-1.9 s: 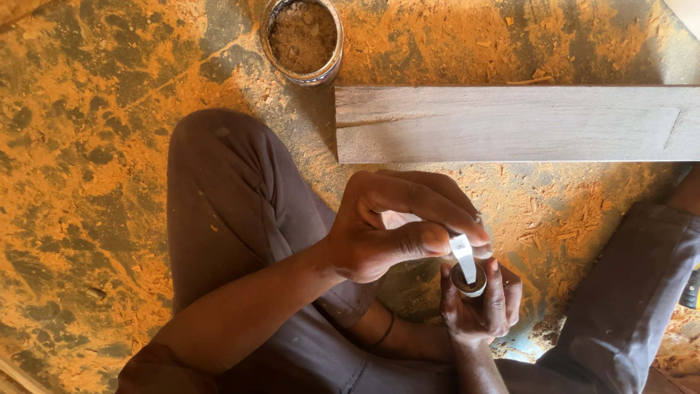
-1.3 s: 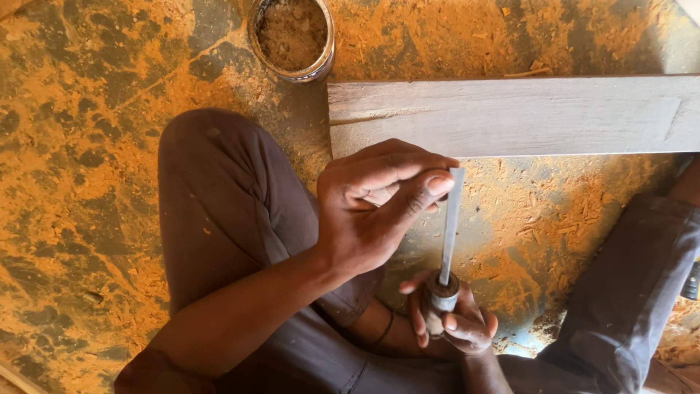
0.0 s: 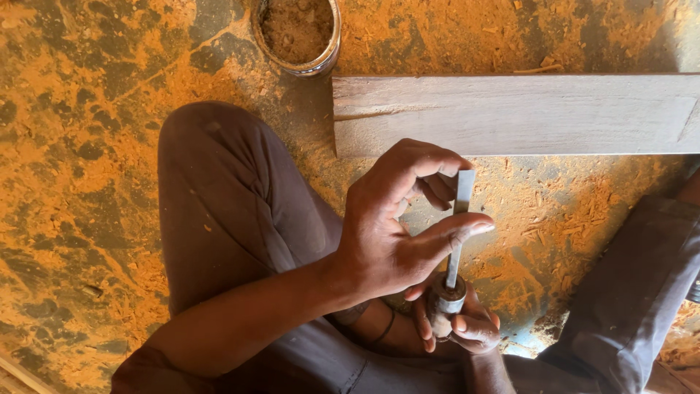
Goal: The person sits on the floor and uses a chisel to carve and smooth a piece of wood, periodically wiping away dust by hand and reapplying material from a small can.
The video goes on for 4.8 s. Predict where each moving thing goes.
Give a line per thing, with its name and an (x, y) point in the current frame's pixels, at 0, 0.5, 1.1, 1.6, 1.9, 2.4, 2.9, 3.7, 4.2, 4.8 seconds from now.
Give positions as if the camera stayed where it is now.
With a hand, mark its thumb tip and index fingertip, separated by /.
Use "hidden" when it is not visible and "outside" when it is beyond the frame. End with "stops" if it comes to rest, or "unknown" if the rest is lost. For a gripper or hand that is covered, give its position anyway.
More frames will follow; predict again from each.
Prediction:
steel chisel with wooden handle: (453, 269) (454, 277) (451, 275) (446, 276) (445, 276) (443, 271) (481, 211) (483, 191) stops
left hand: (486, 221)/(458, 178) (455, 205)/(457, 191) (447, 200)/(455, 193) (446, 208)/(450, 207) (442, 207)/(447, 209) (447, 194)/(451, 190) outside/(304, 7) (296, 7)/outside (290, 8)/outside (296, 1)/outside
right hand: (463, 322)/(414, 290) (468, 325)/(415, 298) (460, 322)/(414, 291) (450, 321)/(412, 279) (446, 318)/(413, 274) (443, 311)/(414, 270) (465, 271)/(441, 232) (467, 245)/(448, 211) stops

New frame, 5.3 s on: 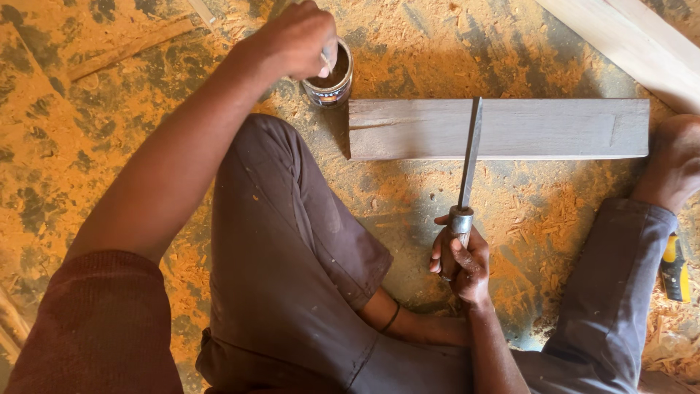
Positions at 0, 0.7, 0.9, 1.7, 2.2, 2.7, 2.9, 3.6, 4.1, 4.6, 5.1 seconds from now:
steel chisel with wooden handle: (465, 197) (621, 228) (627, 236) (597, 218) (584, 213) (625, 231) (622, 229) (650, 238) (638, 229) (638, 226) (634, 223)
left hand: (316, 67)/(327, 56) (533, 129)/(544, 127) (570, 129)/(581, 127) (465, 113)/(472, 120) (384, 115)/(390, 115) (544, 114)/(595, 101) (493, 123)/(518, 99) (599, 193)/(602, 138) (573, 208)/(615, 170) (487, 92)/(477, 38) (523, 162)/(516, 106)
right hand: (456, 241)/(439, 222) (573, 271)/(553, 231) (580, 277)/(559, 236) (559, 263)/(537, 232) (550, 260)/(531, 225) (578, 273)/(557, 236) (578, 271)/(556, 235) (600, 281)/(575, 240) (588, 271)/(568, 234) (591, 267)/(571, 231) (591, 264)/(568, 232)

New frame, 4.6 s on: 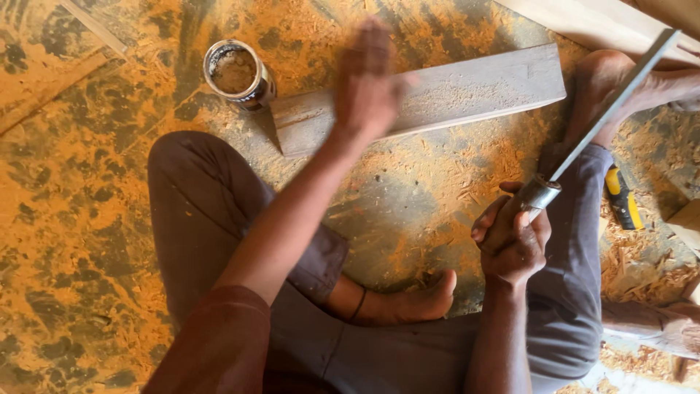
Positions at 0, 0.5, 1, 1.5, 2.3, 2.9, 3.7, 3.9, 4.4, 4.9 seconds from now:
steel chisel with wooden handle: (562, 166) (559, 164) (537, 153) (536, 153) (578, 163) (575, 169) (410, 186) (406, 183) (488, 171) (379, 191)
left hand: (410, 67)/(383, 18) (460, 128)/(441, 75) (382, 146)/(356, 93) (375, 167)/(349, 118) (471, 157)/(485, 116) (538, 195)/(546, 183) (464, 162)/(472, 120) (457, 157)/(471, 115) (553, 156)/(575, 104) (423, 172)/(445, 116)
right hand: (528, 215)/(508, 185) (528, 211)/(507, 186) (506, 204)/(489, 179) (506, 203)/(490, 179) (534, 214)/(518, 183) (541, 217)/(521, 183) (405, 231)/(425, 203) (402, 231)/(420, 207) (474, 210)/(489, 202) (382, 234)/(398, 213)

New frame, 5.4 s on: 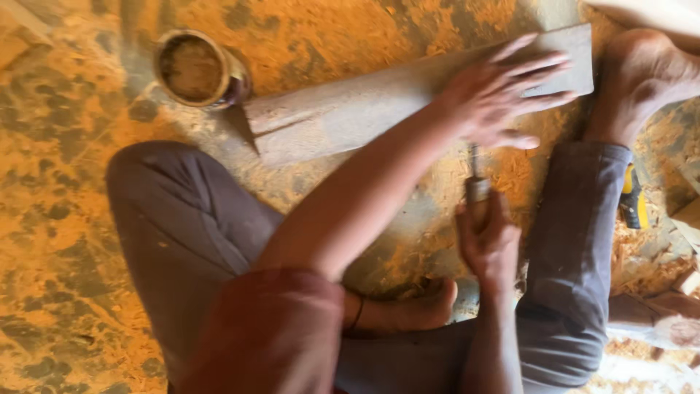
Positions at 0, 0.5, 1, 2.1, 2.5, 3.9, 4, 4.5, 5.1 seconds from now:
steel chisel with wooden handle: (476, 162) (432, 166) (415, 181) (338, 204) (449, 175) (333, 196) (375, 184) (475, 170) (525, 165)
left hand: (531, 147)/(565, 92) (489, 145)/(526, 86) (468, 165)/(500, 106) (379, 165)/(384, 102) (499, 157)/(526, 96) (361, 178)/(383, 119) (404, 159)/(437, 100) (521, 163)/(567, 109) (572, 156)/(622, 101)
right hand: (460, 205)/(477, 192) (428, 212)/(449, 193) (411, 218)/(420, 211) (359, 240)/(370, 217) (443, 215)/(456, 204) (343, 238)/(357, 212) (378, 228)/(401, 195) (468, 216)/(472, 205) (512, 207)/(516, 207)

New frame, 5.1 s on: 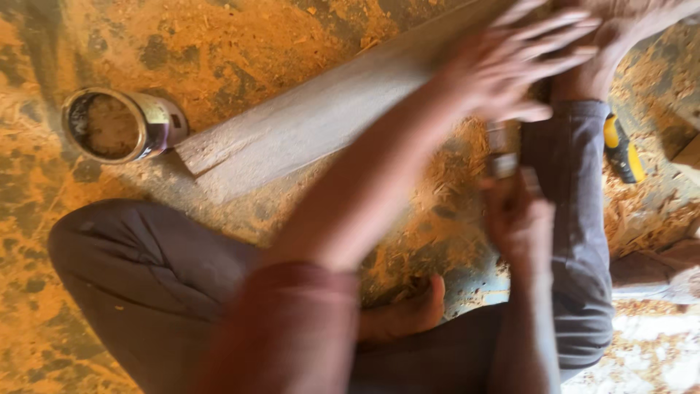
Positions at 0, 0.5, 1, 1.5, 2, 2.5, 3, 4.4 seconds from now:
steel chisel with wooden handle: (497, 138) (322, 221) (542, 117) (297, 230) (527, 114) (294, 224) (520, 127) (353, 203)
left hand: (543, 119)/(587, 48) (347, 201)/(361, 131) (590, 104)/(633, 39) (327, 211)/(342, 142) (575, 99)/(616, 32) (327, 203)/(342, 134) (562, 114)/(604, 52) (383, 183)/(407, 114)
right hand: (490, 185)/(496, 183) (340, 259)/(349, 231) (522, 159)/(531, 168) (327, 264)/(339, 232) (507, 157)/(515, 171) (326, 263)/(339, 232) (503, 179)/(516, 184) (368, 249)/(388, 223)

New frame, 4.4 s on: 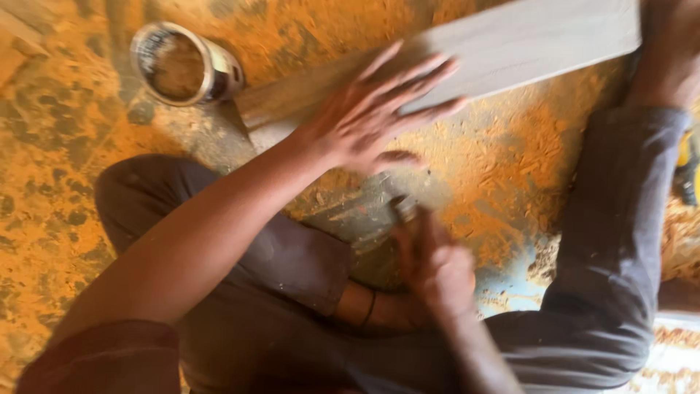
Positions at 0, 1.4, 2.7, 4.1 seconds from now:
steel chisel with wooden handle: (390, 186) (611, 136) (448, 186) (580, 137)
left hand: (425, 170)/(463, 101) (680, 126)/outside (505, 168)/(540, 86) (648, 136)/outside
right hand: (398, 236)/(423, 212) (575, 180)/(594, 188) (444, 218)/(466, 216) (549, 179)/(565, 179)

